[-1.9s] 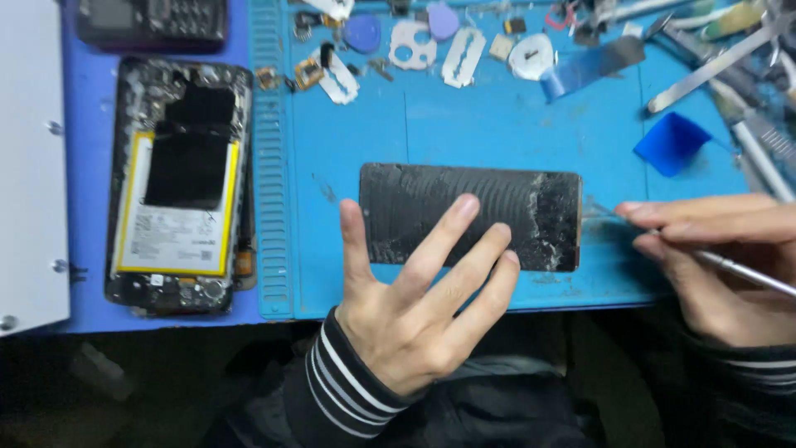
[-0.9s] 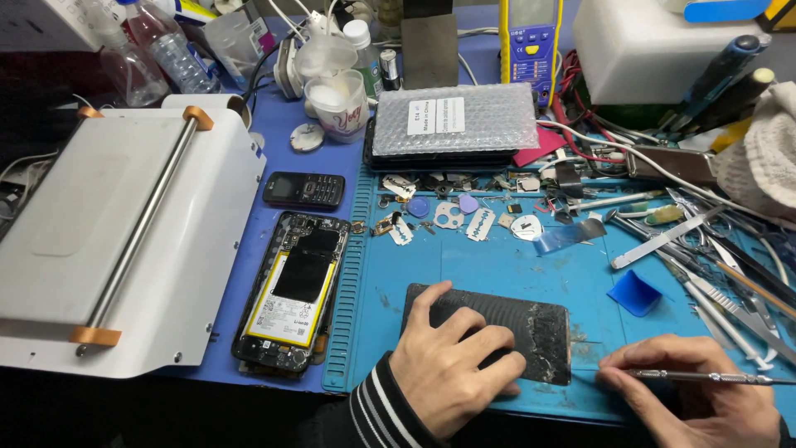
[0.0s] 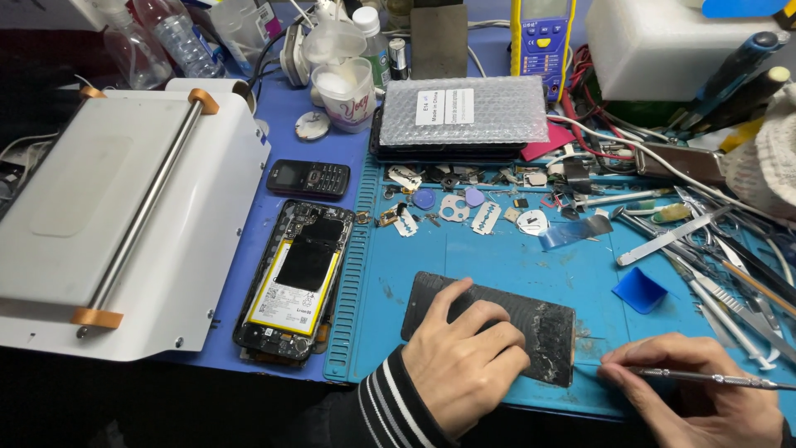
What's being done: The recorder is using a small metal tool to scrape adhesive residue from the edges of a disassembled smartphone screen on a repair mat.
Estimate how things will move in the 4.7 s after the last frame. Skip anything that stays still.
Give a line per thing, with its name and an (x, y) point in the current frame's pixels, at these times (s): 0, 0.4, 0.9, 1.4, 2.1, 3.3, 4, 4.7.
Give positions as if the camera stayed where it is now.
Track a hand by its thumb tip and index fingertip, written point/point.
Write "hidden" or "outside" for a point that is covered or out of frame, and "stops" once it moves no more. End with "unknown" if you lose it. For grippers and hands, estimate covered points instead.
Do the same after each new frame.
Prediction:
thin metal scraper tool: (687, 376) (690, 381) (686, 384) (693, 406) (609, 399) (611, 403) (607, 408) (604, 404)
left hand: (514, 361)/(517, 360) (522, 379)/(518, 293) (519, 373)/(513, 300) (504, 375)/(500, 310) (509, 364)/(491, 311) (511, 367)/(489, 306) (513, 379)/(498, 306) (513, 377)/(494, 307)
right hand: (618, 378)/(645, 342) (620, 383)/(645, 360) (623, 385)/(642, 378) (639, 405)/(666, 381) (651, 421)/(652, 399) (657, 428)/(655, 395) (640, 434)/(652, 409) (645, 432)/(646, 406)

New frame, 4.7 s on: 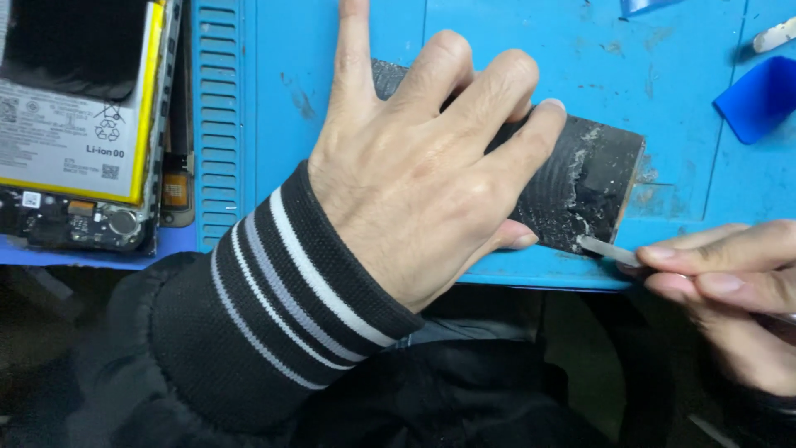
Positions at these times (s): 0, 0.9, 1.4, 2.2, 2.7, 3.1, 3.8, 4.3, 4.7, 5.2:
thin metal scraper tool: (632, 259) (633, 258) (617, 256) (616, 257) (631, 256) (633, 256) (613, 252) (616, 255) (626, 257) (618, 252)
left hand: (535, 235)/(544, 104) (527, 234)/(536, 103) (527, 234)/(533, 112) (522, 233)/(536, 110) (524, 235)/(538, 108) (521, 234)/(536, 109) stops
right hand: (672, 294)/(718, 278) (672, 294)/(718, 271) (653, 289)/(697, 270) (648, 290)/(689, 272) (666, 290)/(713, 260) (664, 290)/(709, 266) (648, 288)/(693, 269) (650, 292)/(690, 267) (662, 293)/(701, 268) (656, 288)/(687, 265)

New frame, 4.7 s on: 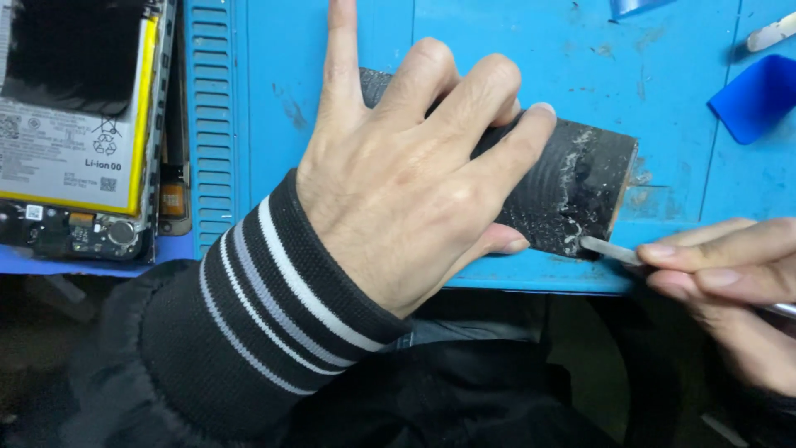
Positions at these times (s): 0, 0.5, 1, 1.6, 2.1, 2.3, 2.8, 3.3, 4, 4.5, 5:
thin metal scraper tool: (632, 258) (624, 253) (626, 253) (622, 258) (629, 259) (637, 262) (626, 262) (623, 258) (634, 258) (623, 258) (614, 254)
right hand: (670, 294)/(710, 270) (664, 290)/(695, 267) (669, 288)/(704, 261) (663, 290)/(692, 265) (674, 294)/(707, 262) (681, 296)/(718, 265) (661, 299)/(704, 270) (662, 292)/(694, 267) (671, 292)/(711, 264) (659, 295)/(695, 265) (646, 293)/(682, 266)

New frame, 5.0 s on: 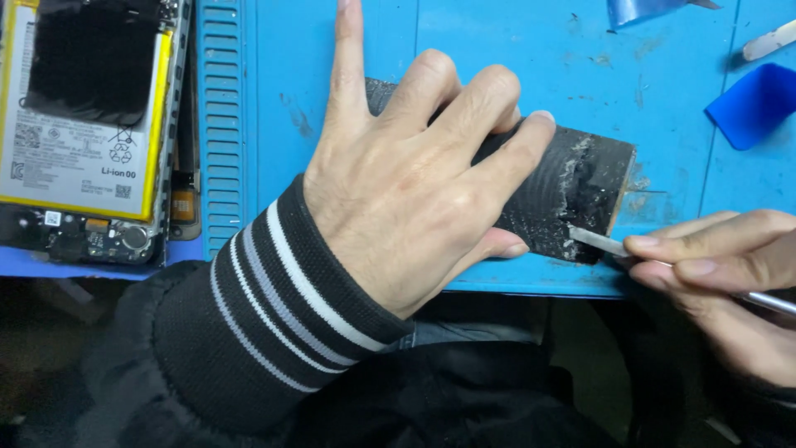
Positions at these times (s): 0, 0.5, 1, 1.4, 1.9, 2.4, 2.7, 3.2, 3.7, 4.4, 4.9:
right hand: (652, 288)/(687, 260) (665, 285)/(692, 255) (660, 293)/(693, 264) (660, 281)/(690, 256) (669, 286)/(708, 262) (650, 285)/(681, 263) (655, 289)/(684, 261) (650, 287)/(675, 264) (652, 289)/(678, 260) (635, 285)/(679, 265) (639, 290)/(664, 269)

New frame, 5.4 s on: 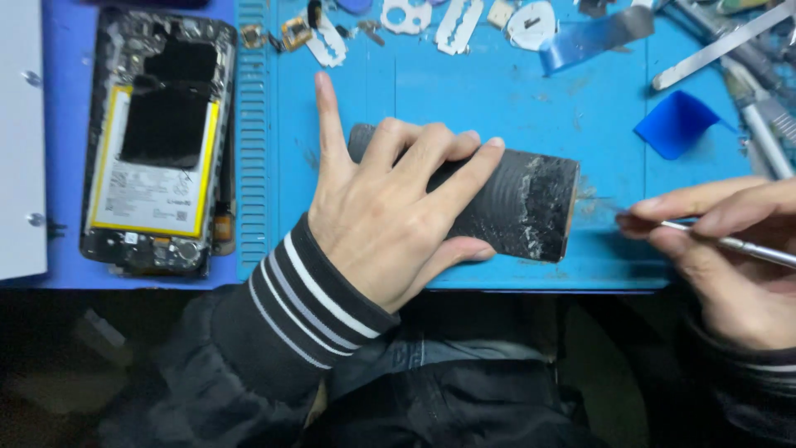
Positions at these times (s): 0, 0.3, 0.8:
black smartphone screen panel: (458, 193) (471, 164) (473, 179)
thin metal scraper tool: (703, 233) (745, 198) (729, 245)
left hand: (493, 245)/(491, 143) (486, 231)/(504, 119) (495, 250)/(507, 135)
right hand: (667, 236)/(721, 215) (659, 210)/(706, 194) (632, 239)/(679, 229)

